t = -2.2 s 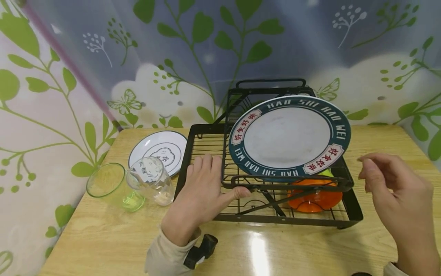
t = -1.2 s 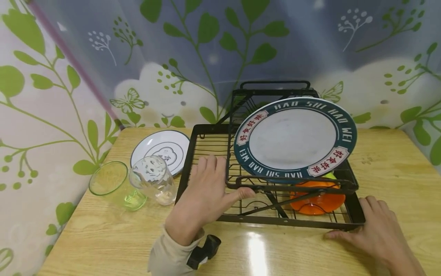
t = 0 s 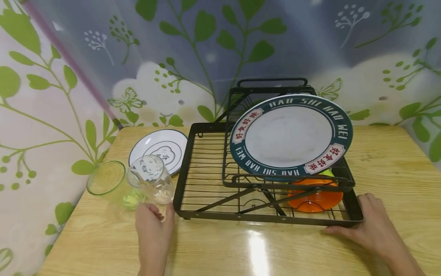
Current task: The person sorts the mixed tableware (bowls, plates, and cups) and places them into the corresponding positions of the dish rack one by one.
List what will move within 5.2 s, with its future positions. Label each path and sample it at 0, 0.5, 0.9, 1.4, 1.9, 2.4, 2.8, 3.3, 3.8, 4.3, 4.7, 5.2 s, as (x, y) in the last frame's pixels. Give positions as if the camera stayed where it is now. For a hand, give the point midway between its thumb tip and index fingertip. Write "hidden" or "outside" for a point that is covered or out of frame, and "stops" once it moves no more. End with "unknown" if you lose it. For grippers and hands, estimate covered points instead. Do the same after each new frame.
clear textured glass: (152, 180) (152, 180) (152, 180) (151, 179) (150, 178) (148, 175) (147, 171) (150, 167) (158, 159) (160, 156) (167, 156) (180, 156)
left hand: (168, 203) (164, 197) (164, 187) (167, 188) (166, 186) (165, 185) (165, 182) (166, 178) (171, 173) (173, 171) (179, 169) (189, 171)

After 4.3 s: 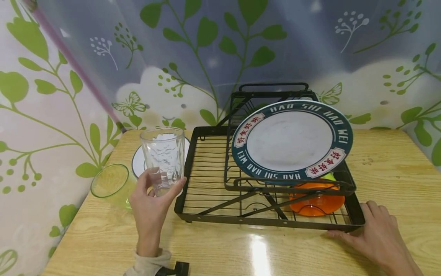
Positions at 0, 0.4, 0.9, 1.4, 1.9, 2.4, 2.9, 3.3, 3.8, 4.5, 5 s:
clear textured glass: (164, 159) (170, 159) (183, 159) (193, 163) (199, 166) (198, 163) (196, 159) (196, 153) (197, 149) (197, 149) (197, 153)
left hand: (176, 173) (181, 172) (192, 174) (198, 175) (203, 181) (202, 176) (198, 173) (192, 162) (193, 155) (194, 149) (196, 146)

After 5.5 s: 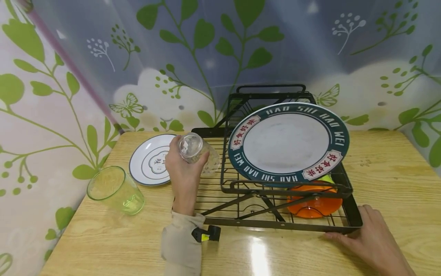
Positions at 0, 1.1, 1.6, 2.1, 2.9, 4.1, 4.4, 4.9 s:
clear textured glass: (198, 153) (204, 147) (208, 142) stops
left hand: (197, 143) (203, 147) (203, 151) (196, 154) (157, 173) (129, 189) (123, 192) (124, 191)

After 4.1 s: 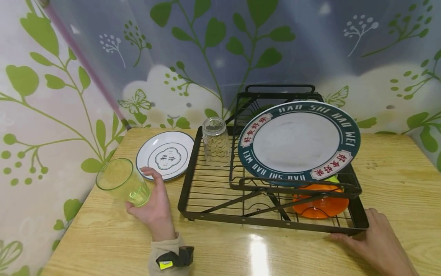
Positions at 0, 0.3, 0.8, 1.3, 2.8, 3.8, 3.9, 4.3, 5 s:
green-tinted textured glass: (125, 183) (125, 183) (125, 183) (127, 182) (140, 171) (153, 167) (155, 167) (160, 165) (179, 164)
left hand: (136, 184) (130, 186) (131, 185) (131, 185) (138, 174) (149, 164) (151, 163) (157, 160) (179, 159)

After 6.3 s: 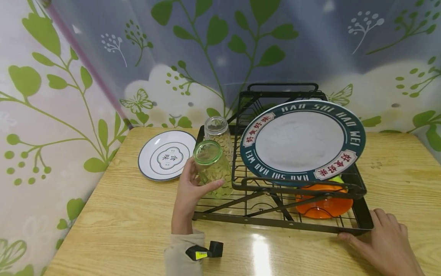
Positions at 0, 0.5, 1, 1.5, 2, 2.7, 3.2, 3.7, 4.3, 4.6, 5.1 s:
left hand: (213, 166) (215, 166) (214, 166) (215, 165) (217, 164) (215, 163) (214, 163) (179, 166) (174, 174) (177, 175) (176, 181)

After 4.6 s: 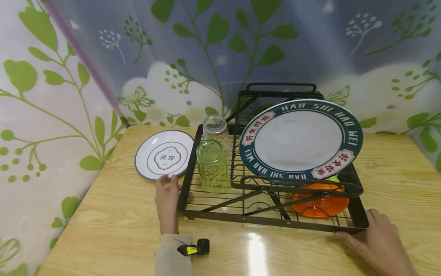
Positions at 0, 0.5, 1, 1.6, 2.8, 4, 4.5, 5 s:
small white plate with blue rim: (165, 156) (163, 159) (164, 159) (162, 161) (157, 158) (156, 155) (154, 152) (151, 148)
left hand: (174, 174) (174, 180) (170, 179) (165, 178) (160, 176) (160, 176) (162, 174) (158, 173)

